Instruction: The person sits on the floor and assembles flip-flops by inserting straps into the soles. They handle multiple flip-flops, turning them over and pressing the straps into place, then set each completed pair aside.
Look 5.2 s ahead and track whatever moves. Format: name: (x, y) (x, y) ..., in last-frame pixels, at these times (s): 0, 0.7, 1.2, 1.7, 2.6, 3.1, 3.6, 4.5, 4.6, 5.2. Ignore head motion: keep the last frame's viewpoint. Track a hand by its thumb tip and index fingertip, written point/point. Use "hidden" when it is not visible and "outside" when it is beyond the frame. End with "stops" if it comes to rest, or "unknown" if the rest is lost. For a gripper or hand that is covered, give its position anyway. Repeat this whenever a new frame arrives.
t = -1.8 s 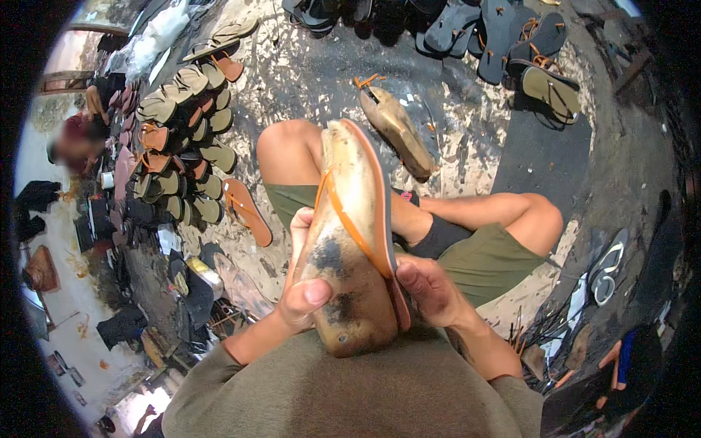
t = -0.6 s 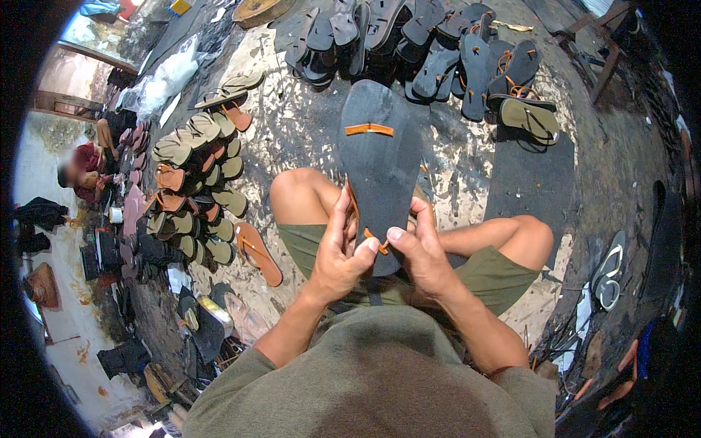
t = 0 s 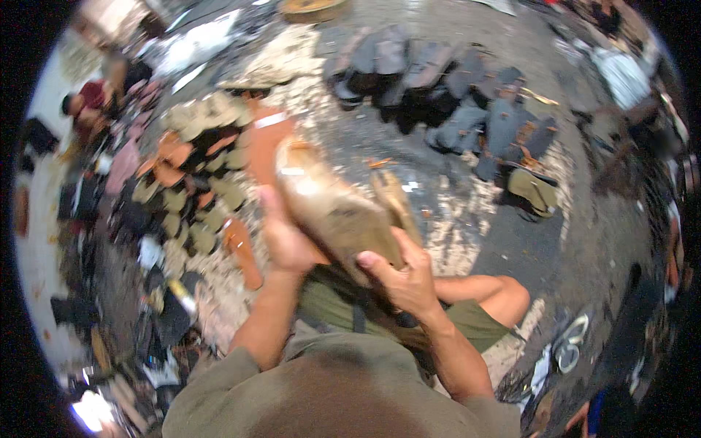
wooden shoe last: (337, 214) (445, 208) (445, 208) (445, 208) (394, 239) (377, 239) (366, 278) (363, 262) (372, 246) (390, 229)
orange flip-flop with dark sole: (274, 159) (227, 281) stops
orange flip-flop with dark sole: (498, 137) (502, 136) (409, 259) (405, 296) (376, 155) (379, 223) (404, 274) (415, 256) (426, 232) (409, 193)
left hand: (246, 193)/(284, 171) (211, 211)/(206, 198) (385, 237)/(389, 218) (400, 269)/(380, 215) (349, 199)/(352, 174) (324, 148)/(359, 126) (364, 285)/(342, 238) (347, 269)/(372, 198) (367, 267)/(369, 207) (389, 296)/(350, 203)
right hand: (365, 258)/(380, 230) (479, 160)/(488, 169) (405, 290)/(410, 259) (420, 262)/(419, 250) (400, 290)/(422, 260) (377, 296)/(411, 263) (402, 303)/(396, 285) (410, 314)/(373, 277) (408, 303)/(402, 255) (387, 278)/(436, 240)

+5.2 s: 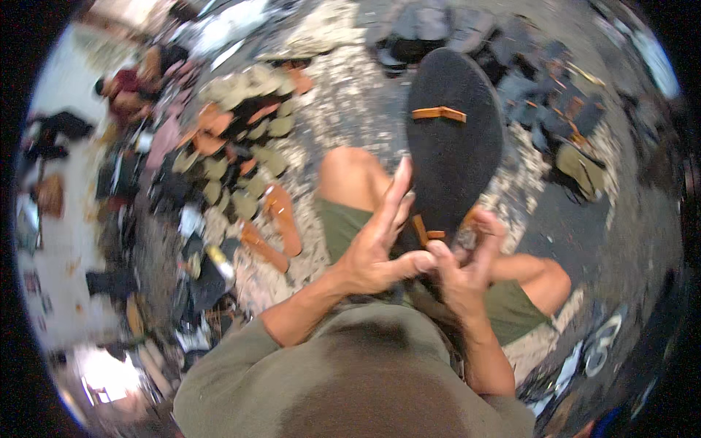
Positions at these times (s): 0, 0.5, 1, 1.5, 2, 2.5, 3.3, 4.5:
wooden shoe last: (431, 194) (443, 188) (509, 176) (509, 176) (509, 176) (509, 176) (509, 176) (436, 206)
orange flip-flop with dark sole: (451, 153) (265, 179) (269, 232) stops
orange flip-flop with dark sole: (587, 117) (587, 117) (595, 120) (580, 104) (617, 107) (453, 254) (440, 259) (394, 110)
orange flip-flop with dark sole: hidden hidden hidden (593, 113) (577, 126) (569, 167) stops
left hand: (427, 260)/(391, 163) (245, 184)/(252, 178) (232, 226)/(226, 220) (248, 172)/(248, 162) (366, 144)/(371, 117) (450, 228)/(458, 216) (442, 230)/(433, 194) (384, 163)/(372, 130)
right hand: (428, 245)/(481, 207) (460, 209)/(466, 196) (589, 113)/(600, 125) (570, 102)/(593, 114) (642, 120)/(636, 112) (477, 219)/(472, 205) (451, 239)/(456, 221) (450, 257)/(474, 228)

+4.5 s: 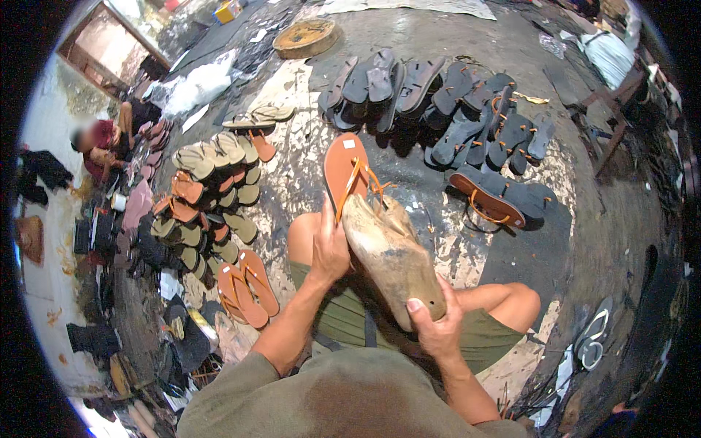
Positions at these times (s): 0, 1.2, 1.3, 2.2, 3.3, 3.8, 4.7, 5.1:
wooden shoe last: (392, 257) (363, 315) (357, 317) hidden (378, 234) (435, 226) stops
orange flip-flop with dark sole: (346, 177) (387, 301) (383, 304) (381, 241) (277, 218) (237, 279) stops
orange flip-flop with dark sole: (515, 194) (515, 194) (515, 194) (515, 194) (515, 194) (536, 209) (420, 281) (407, 315)
left hand: (342, 225)/(329, 196) (346, 341)/(341, 282) (338, 345)/(337, 284) (380, 294)/(362, 240) (247, 212)/(273, 198) (194, 250)/(188, 242) (417, 248)/(425, 221) (407, 298)/(413, 283)
right hand: (411, 300)/(430, 271) (398, 331)/(381, 342) (397, 337)/(379, 346) (392, 315)/(410, 268) (403, 260)/(410, 239) (549, 200)/(552, 207) (453, 242)/(447, 222) (429, 281)/(427, 260)

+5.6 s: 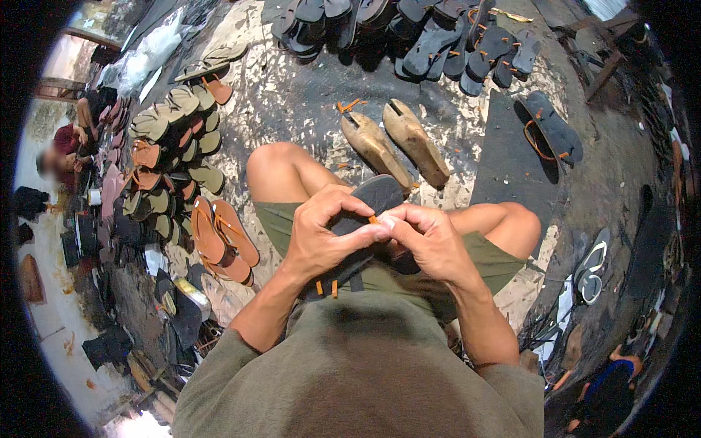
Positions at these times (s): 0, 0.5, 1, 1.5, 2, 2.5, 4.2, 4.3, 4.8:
wooden shoe last: (416, 142) (416, 142) (416, 142) (416, 142) (414, 137) (370, 171) (335, 149) (348, 146) hidden
orange flip-flop with dark sole: (356, 232) (375, 221) (363, 225) (368, 227) (348, 149) (319, 87) (367, 120) (382, 97) (375, 90)
left hand: (375, 226)/(368, 209) (373, 190)/(368, 186) (354, 209)/(345, 214) (357, 211)/(353, 185) (347, 175)/(345, 150) (326, 161)/(314, 129) (289, 153)/(351, 74) (332, 141)/(337, 91) (373, 186)/(323, 110)
right hand: (386, 218)/(378, 226) (392, 193)/(396, 194) (381, 205)/(391, 182) (385, 214)/(384, 200) (426, 160)/(441, 140) (384, 229)/(402, 193) (422, 200)/(356, 166) (408, 201)/(402, 136) (381, 179)/(402, 139)

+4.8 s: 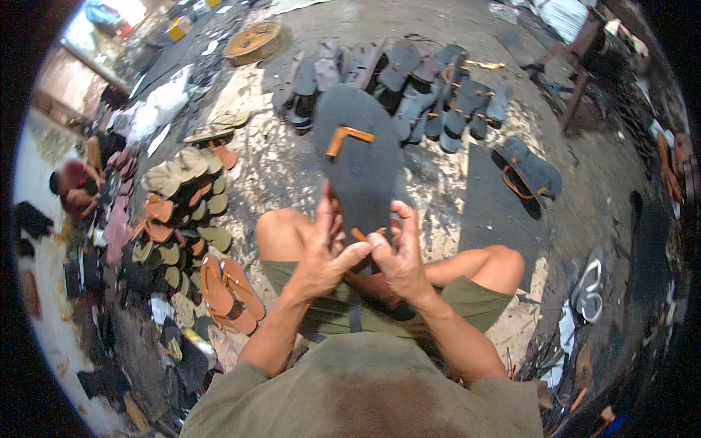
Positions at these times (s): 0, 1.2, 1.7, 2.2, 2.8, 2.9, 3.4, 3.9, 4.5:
orange flip-flop with dark sole: (358, 164) (242, 272) stops
orange flip-flop with dark sole: (530, 169) (530, 169) (528, 152) (405, 195) (398, 246) (397, 239) (478, 161) stops
olive flip-flop with brown strap: hidden (505, 163) (515, 153) (402, 169) (314, 201) (341, 222) (374, 269) (372, 281) (336, 213)
left hand: (361, 245)/(317, 184) (257, 217)/(254, 195) (251, 229)/(252, 210) (410, 204)/(430, 178) (300, 174)/(293, 159) (326, 197)/(319, 182) (356, 244)/(366, 239) (360, 254)/(354, 232) (335, 232)/(337, 216)
right hand: (367, 238)/(383, 203) (505, 180)/(504, 181) (523, 177)/(539, 181) (455, 188)/(441, 187) (415, 222)/(419, 209) (393, 249)/(407, 228) (381, 237)/(399, 203) (381, 254)/(381, 243) (431, 210)/(444, 192)

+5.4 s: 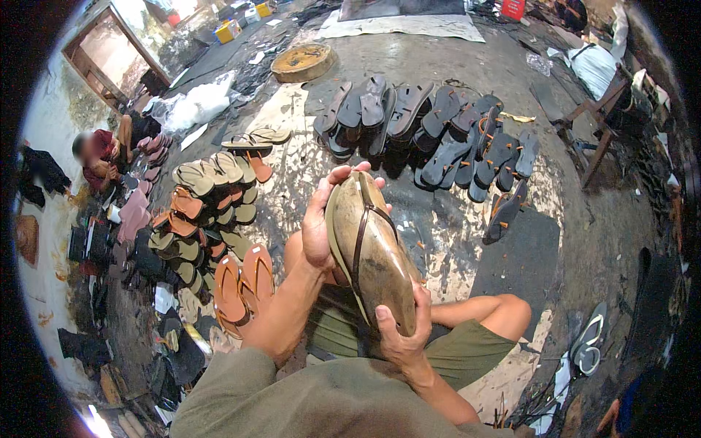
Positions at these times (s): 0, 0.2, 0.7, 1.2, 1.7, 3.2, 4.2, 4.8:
wooden shoe last: (375, 252) (379, 245) (353, 330) (397, 321) (388, 343) hidden (446, 240) (446, 242)
olive flip-flop with brown strap: (342, 235) (359, 204) (382, 311) (387, 273) (355, 318) (383, 246) (239, 143) (237, 138)
left hand: (314, 177)/(349, 158) (351, 218)/(339, 190) (328, 330)/(335, 299) (398, 365)/(372, 307) (338, 335)/(364, 346) (378, 293)/(360, 247) (225, 140)/(232, 146) (408, 127)/(394, 132)
right hand: (377, 308)/(405, 277) (375, 297)/(402, 266) (393, 334)/(373, 354) (450, 280)/(406, 285) (430, 268)/(383, 270) (394, 295)/(396, 266) (452, 255)/(453, 252) (459, 240)/(467, 228)

